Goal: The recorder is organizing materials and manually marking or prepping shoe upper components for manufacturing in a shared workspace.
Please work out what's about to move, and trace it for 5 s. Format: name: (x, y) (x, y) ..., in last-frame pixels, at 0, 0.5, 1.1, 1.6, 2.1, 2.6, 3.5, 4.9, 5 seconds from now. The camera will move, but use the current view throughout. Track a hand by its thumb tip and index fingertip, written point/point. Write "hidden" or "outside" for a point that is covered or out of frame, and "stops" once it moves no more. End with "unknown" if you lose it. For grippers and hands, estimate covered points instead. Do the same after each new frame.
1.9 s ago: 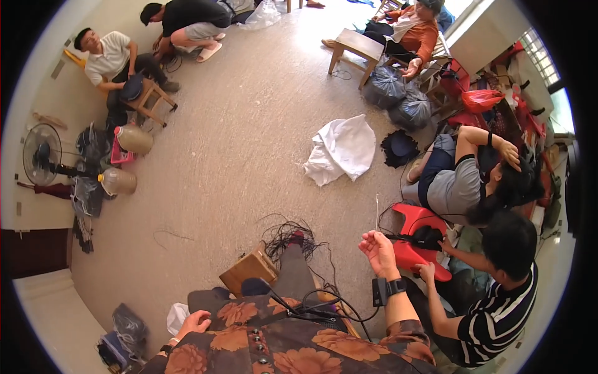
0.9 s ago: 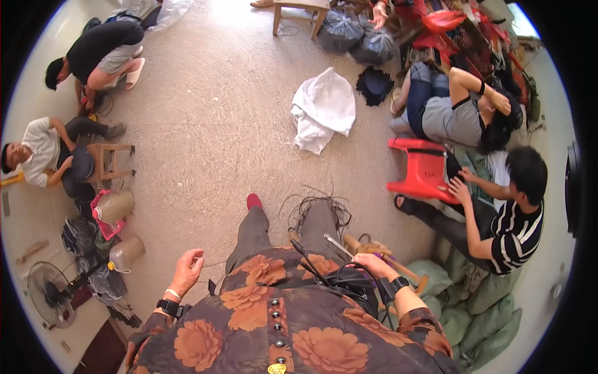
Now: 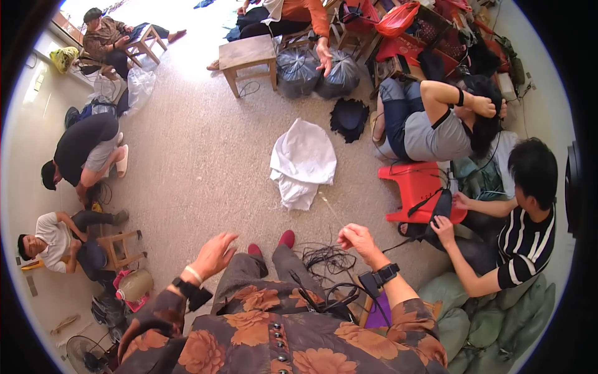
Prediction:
thin metal needle tool: (332, 209) (327, 111) (321, 59) hidden hidden hidden hidden hidden hidden
left hand: (234, 250)/(236, 237) (236, 200)/(240, 189) (202, 156)/(206, 150) (213, 147)/(219, 142) (247, 158)/(255, 156) (265, 218)/(277, 218) (322, 207)/(325, 205) (418, 292)/(419, 276) (420, 302)/(422, 289)
right hand: (344, 229)/(339, 235) (336, 127)/(329, 132) (327, 68)/(321, 71) (325, 84)/(320, 88) (347, 243)/(349, 243) (303, 309)/(294, 314) (325, 329)/(313, 326) (359, 306)/(362, 296) (358, 302)/(362, 292)

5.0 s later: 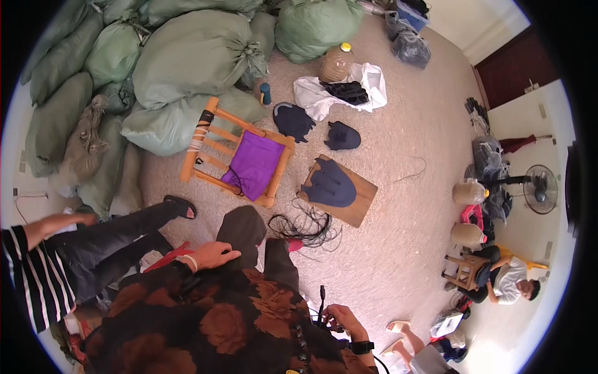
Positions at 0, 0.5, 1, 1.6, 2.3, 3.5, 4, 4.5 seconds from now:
left hand: (239, 256)/(229, 257) (263, 233)/(252, 224) (293, 194)/(284, 186) (304, 181)/(295, 175) (306, 139)/(314, 139) (343, 136)/(347, 137) (342, 142)/(347, 143) (334, 191)/(350, 194)
right hand: (330, 308)/(323, 315) (342, 305)/(331, 311) (349, 293)/(337, 296) (317, 289)/(310, 289) (281, 283)/(278, 279) (286, 258)/(286, 259) (269, 271)/(270, 271) (313, 263)/(314, 271)

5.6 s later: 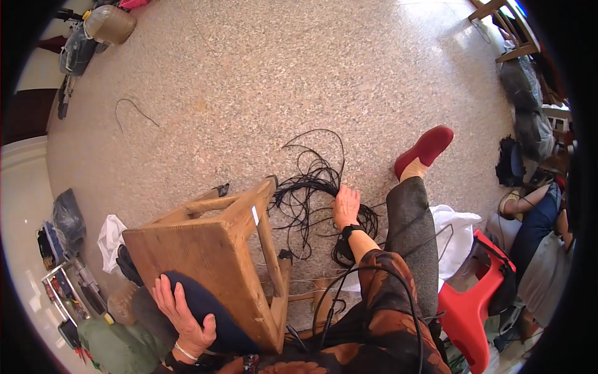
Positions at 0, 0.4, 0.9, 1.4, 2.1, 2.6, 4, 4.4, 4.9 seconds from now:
bundle of black laces: (327, 187) (327, 191) (318, 180) (322, 188) (321, 202) (325, 204) (351, 225) outside hidden
right hand: (336, 202)/(342, 190) (330, 203)/(338, 197) (324, 191)/(329, 165) (329, 209)/(328, 182) (330, 213)/(330, 210) (331, 216)/(331, 209) (342, 220)/(346, 229) outside unknown

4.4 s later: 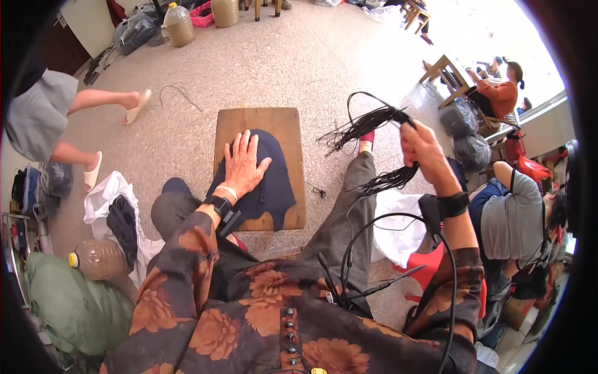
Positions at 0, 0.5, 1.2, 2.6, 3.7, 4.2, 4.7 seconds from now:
bundle of black laces: (402, 120) (399, 117) (300, 157) (180, 177) (231, 193) (217, 166) (275, 196)
left hand: (266, 160)/(253, 135) (270, 178)/(258, 136) (249, 178)/(252, 179) (183, 190)/(192, 181) (246, 179)/(257, 180) (228, 153)/(247, 153) (275, 206)/(283, 217)
right hand: (401, 125)/(402, 138) (399, 121)/(400, 139) (352, 195)/(350, 192) (478, 124)/(479, 143) (263, 209)/(268, 238) (308, 215)/(318, 224) (339, 140)/(346, 157)

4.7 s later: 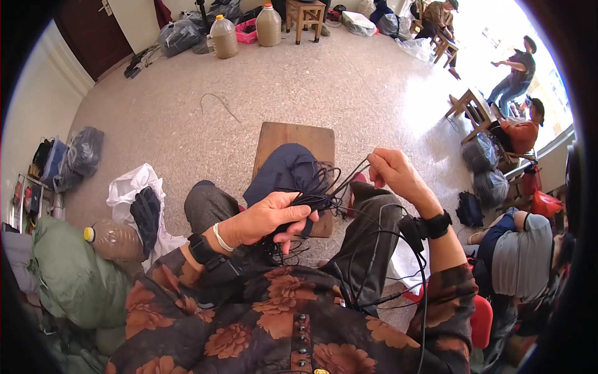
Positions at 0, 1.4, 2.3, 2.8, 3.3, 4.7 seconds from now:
bundle of black laces: (308, 199) (442, 147) (356, 276) (357, 279) (310, 249) (310, 249)
left hand: (309, 205)/(314, 217) (388, 260)/(392, 249) (345, 278)/(349, 262) (334, 265)/(345, 252) (277, 181)/(282, 168) (280, 202)/(279, 177)
right hand: (367, 158)/(371, 175) (442, 157)/(443, 163) (379, 281)/(382, 280) (383, 289)/(388, 287) (398, 221)/(398, 218) (334, 208)/(334, 208)

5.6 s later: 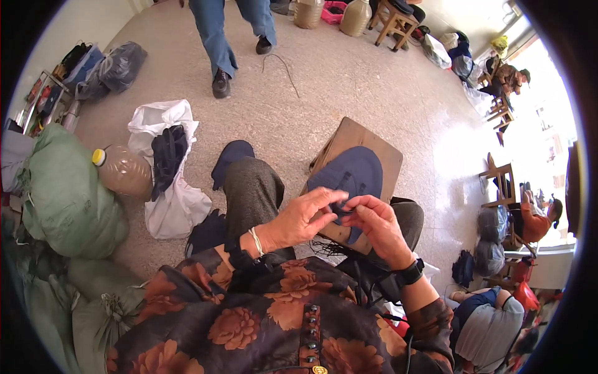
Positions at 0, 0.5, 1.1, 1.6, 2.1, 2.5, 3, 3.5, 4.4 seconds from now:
single black lace: (341, 209) (350, 223) (365, 211) (362, 206) (363, 218) (364, 212) (361, 214) (375, 197) (388, 208)
left hand: (334, 217)/(343, 199) (342, 229)/(345, 218) (348, 194)/(349, 193) (354, 209)/(358, 201) (354, 212)/(362, 202) (355, 210)/(357, 204) (360, 205)/(360, 204) (343, 191)/(333, 201) (309, 165)/(311, 185)
right hand: (361, 204)/(350, 204) (355, 221)/(354, 216) (382, 227)/(378, 230) (375, 216)/(379, 204) (366, 214)/(365, 211) (366, 213)/(369, 208) (359, 215)/(363, 210) (409, 207)/(404, 208) (462, 226)/(456, 229)

